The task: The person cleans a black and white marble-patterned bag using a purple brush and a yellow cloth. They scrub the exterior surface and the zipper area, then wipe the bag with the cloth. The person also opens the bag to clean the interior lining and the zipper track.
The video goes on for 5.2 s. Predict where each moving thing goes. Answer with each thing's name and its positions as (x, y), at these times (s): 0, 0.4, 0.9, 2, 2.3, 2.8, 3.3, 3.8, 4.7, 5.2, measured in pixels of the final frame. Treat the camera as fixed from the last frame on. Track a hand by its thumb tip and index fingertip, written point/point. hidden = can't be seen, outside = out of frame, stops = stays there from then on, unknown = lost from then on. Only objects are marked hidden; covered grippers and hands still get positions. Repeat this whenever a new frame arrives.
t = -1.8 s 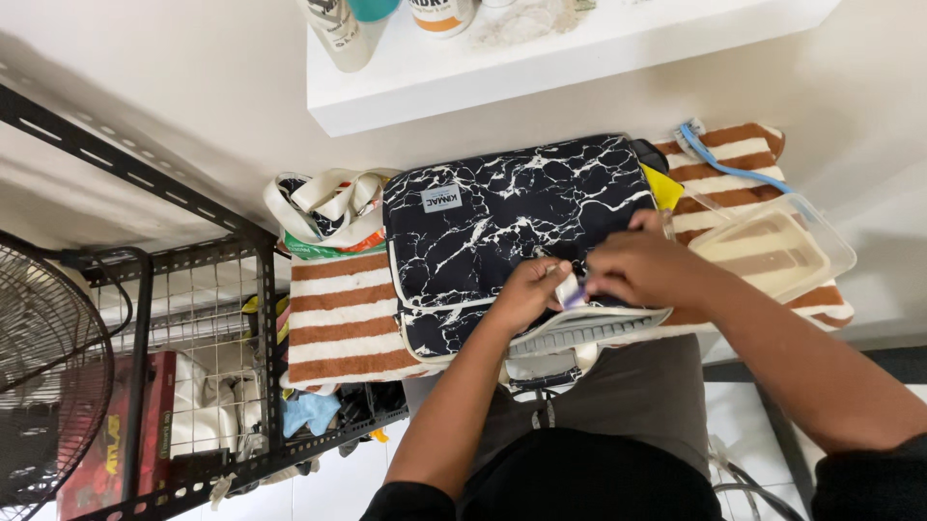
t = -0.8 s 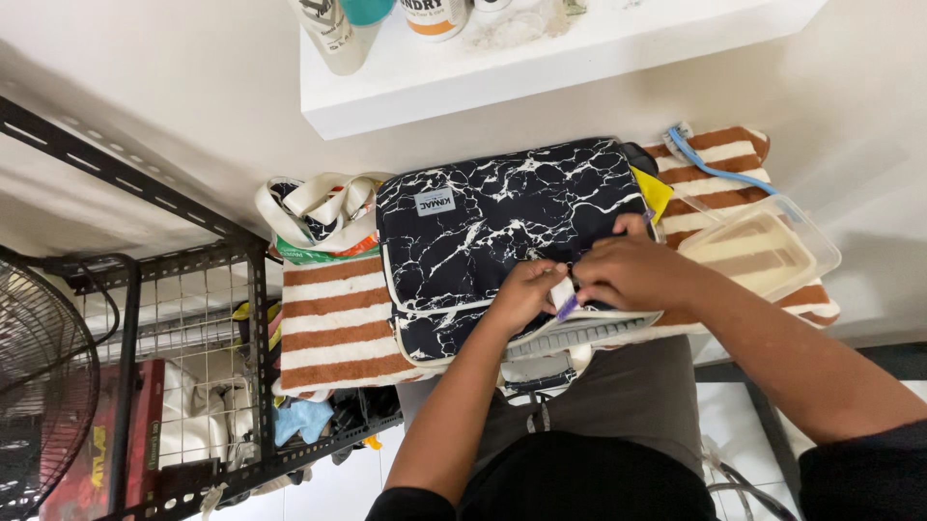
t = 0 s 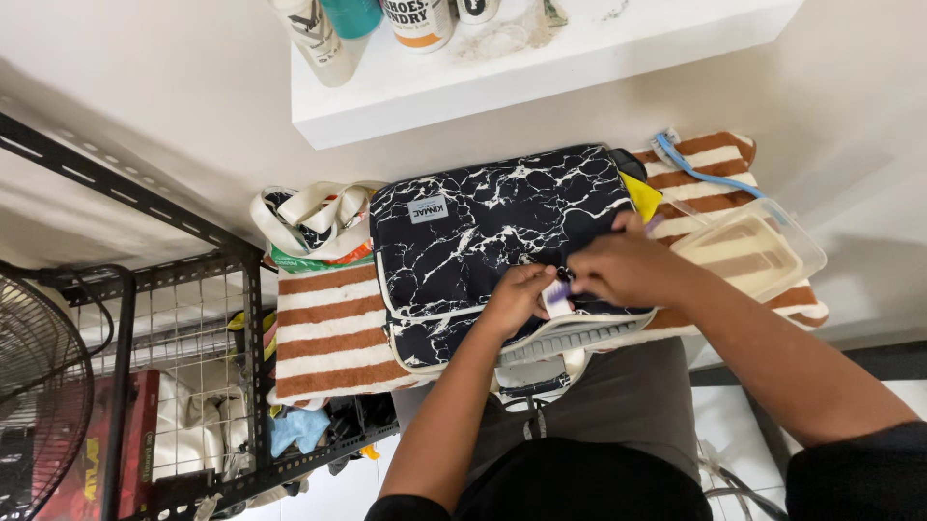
purple toothbrush: (565, 291) (567, 276) (568, 301) (756, 245) (664, 253) (574, 287) (540, 307) (579, 274) (569, 297) (567, 290)
left hand: (560, 277)/(567, 288) (560, 279)/(566, 290) (559, 279)/(567, 290) (542, 330)/(545, 319) (535, 318)/(536, 310) (562, 284)/(542, 294) (558, 300)/(545, 312) (548, 313)/(553, 301) (546, 306)/(558, 300) (547, 306)/(562, 295)
right hand: (578, 304)/(590, 294) (578, 302)/(588, 293) (577, 310)/(590, 305) (791, 272)/(771, 266) (690, 278)/(694, 270) (587, 293)/(601, 288) (556, 298)/(576, 299) (592, 281)/(608, 286) (594, 299)/(611, 304) (579, 295)/(597, 296)

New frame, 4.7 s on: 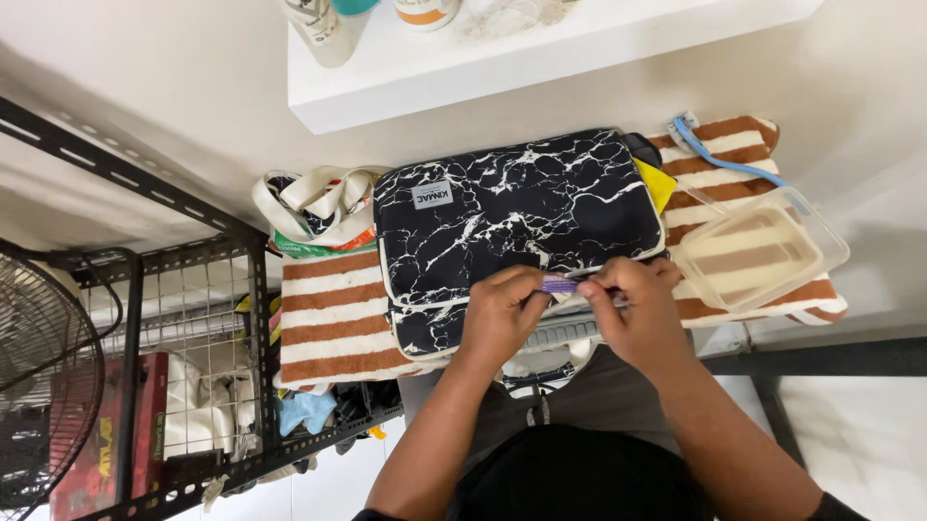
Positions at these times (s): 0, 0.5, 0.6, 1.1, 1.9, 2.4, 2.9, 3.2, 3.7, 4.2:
purple toothbrush: (571, 287) (568, 279) (559, 288) (546, 283) (537, 277) (536, 254) (533, 285) (536, 260) (541, 288) (549, 261)
left hand: (546, 296)/(558, 290) (547, 296)/(563, 285) (547, 297)/(560, 289) (544, 284)/(542, 286) (524, 261)/(530, 277) (526, 259)/(530, 276) (528, 257)/(537, 279) (517, 251)/(531, 290) (527, 262)/(538, 311) (531, 260)/(534, 314)
right hand: (597, 288)/(614, 294) (581, 285)/(600, 285) (575, 294)/(595, 291) (556, 285)/(576, 278) (549, 274)/(568, 266) (544, 268)/(568, 265) (543, 280)/(567, 274) (545, 271)/(567, 263) (550, 278)/(564, 274) (559, 278)/(570, 271)

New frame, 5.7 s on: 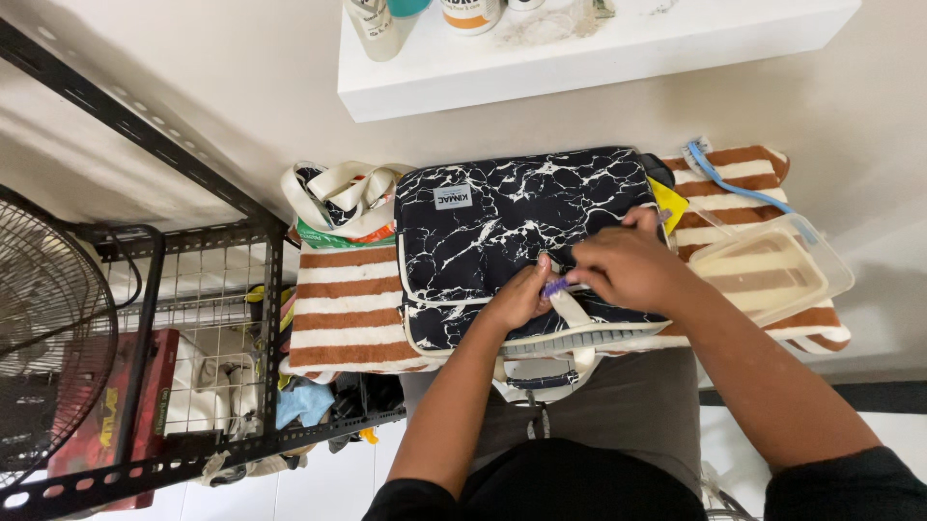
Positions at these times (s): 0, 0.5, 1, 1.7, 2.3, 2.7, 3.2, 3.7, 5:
purple toothbrush: (562, 284) (565, 308) (568, 271) (560, 268) (556, 273) (560, 299) (561, 271) (572, 288) (768, 255)
left hand: (551, 264)/(554, 316) (549, 260)/(547, 310) (569, 261)/(568, 284) (568, 265)/(573, 282) (567, 264)/(571, 283) (565, 260)/(570, 279) (565, 263)/(569, 283) (570, 265)/(572, 287) (540, 280)/(530, 285)
right hand: (574, 294)/(586, 286) (575, 304)/(590, 295) (579, 275)/(601, 269) (563, 290)/(573, 281) (565, 290)/(575, 276) (563, 292)/(578, 279) (571, 290)/(580, 277) (582, 297)/(597, 287) (786, 278)/(783, 278)

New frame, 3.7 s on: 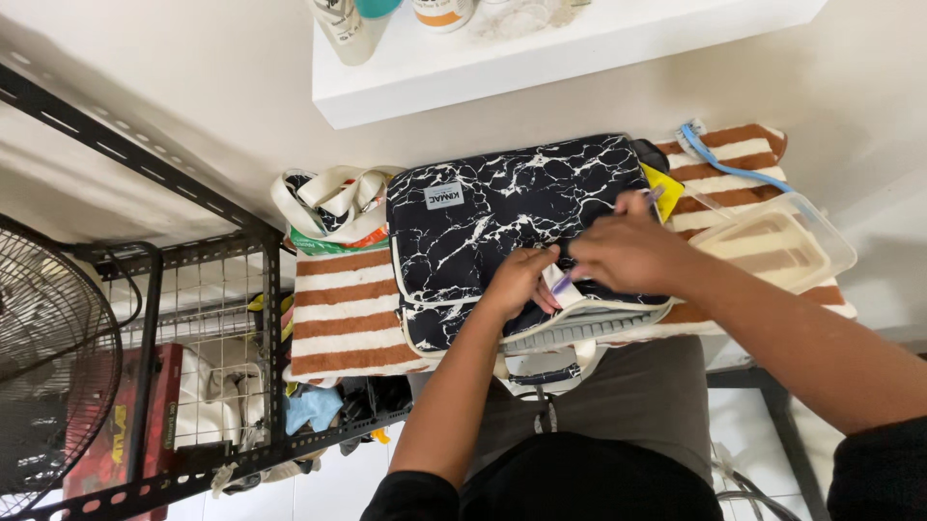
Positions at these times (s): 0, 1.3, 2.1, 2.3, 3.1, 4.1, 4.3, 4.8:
purple toothbrush: (566, 281) (764, 235) (770, 249) (777, 250) (684, 243) (545, 288) (549, 274) (537, 295)
left hand: (564, 256)/(567, 279) (532, 275)/(522, 280) (536, 291)/(531, 268) (529, 293)/(518, 294) (554, 291)/(565, 299) (551, 323)/(558, 275) (548, 321)/(555, 275) (552, 318)/(562, 280)
right hand: (576, 289)/(591, 278) (783, 257)/(780, 258) (813, 270)/(777, 270) (819, 267)/(791, 271) (694, 274)/(699, 267) (561, 310)/(579, 315) (560, 307)/(576, 312) (560, 304)/(571, 308)

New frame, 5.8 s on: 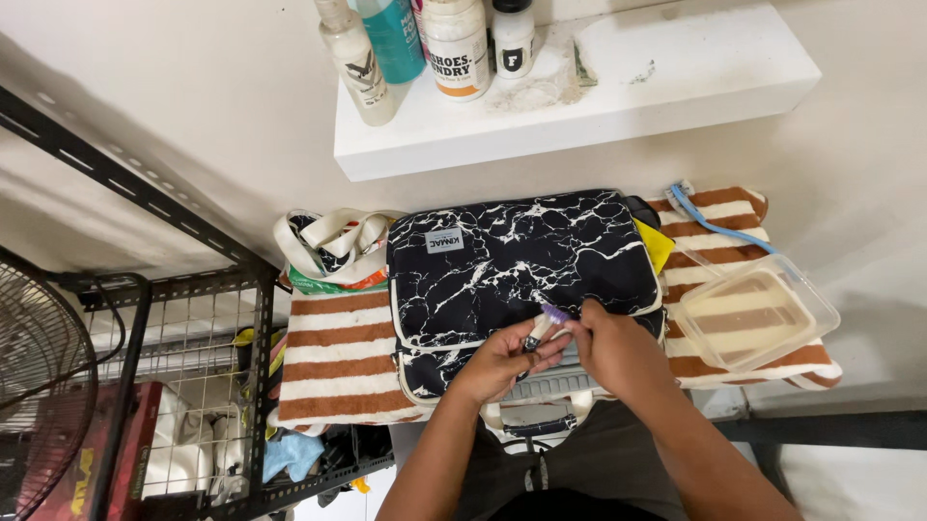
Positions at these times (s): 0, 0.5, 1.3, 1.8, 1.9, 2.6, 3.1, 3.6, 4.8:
purple toothbrush: (563, 318) (564, 316) (548, 337) (541, 350) (558, 318) (560, 318) stops

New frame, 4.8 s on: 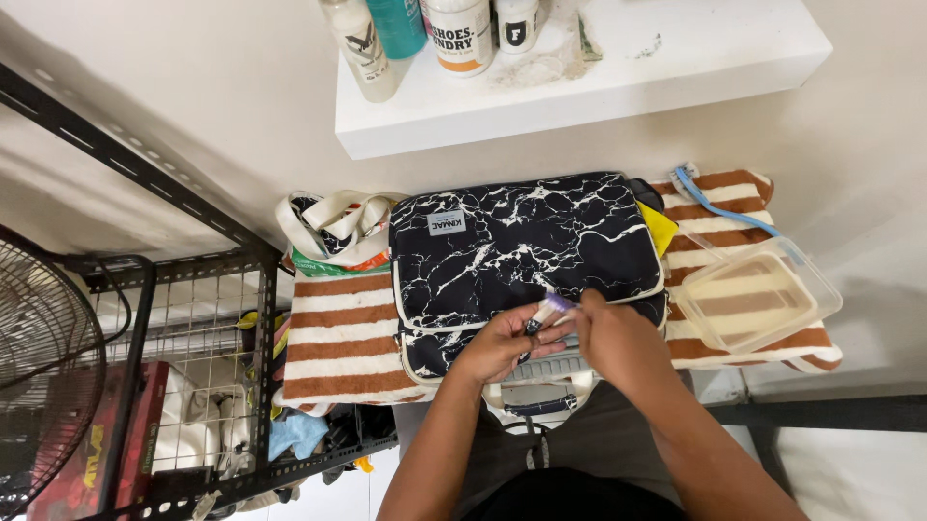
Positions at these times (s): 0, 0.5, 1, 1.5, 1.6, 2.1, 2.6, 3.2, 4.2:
purple toothbrush: (566, 307) (560, 309) (559, 315) (551, 317) (558, 306) (561, 306) (566, 300) (543, 326) (538, 329)
right hand: (578, 329)/(584, 325) (572, 329)/(584, 334) (573, 332)/(586, 339) (563, 332)/(576, 339) (566, 333)/(570, 338) (565, 333)/(571, 335) (565, 328)/(573, 331) (563, 339)/(563, 334) (555, 343)/(558, 340)

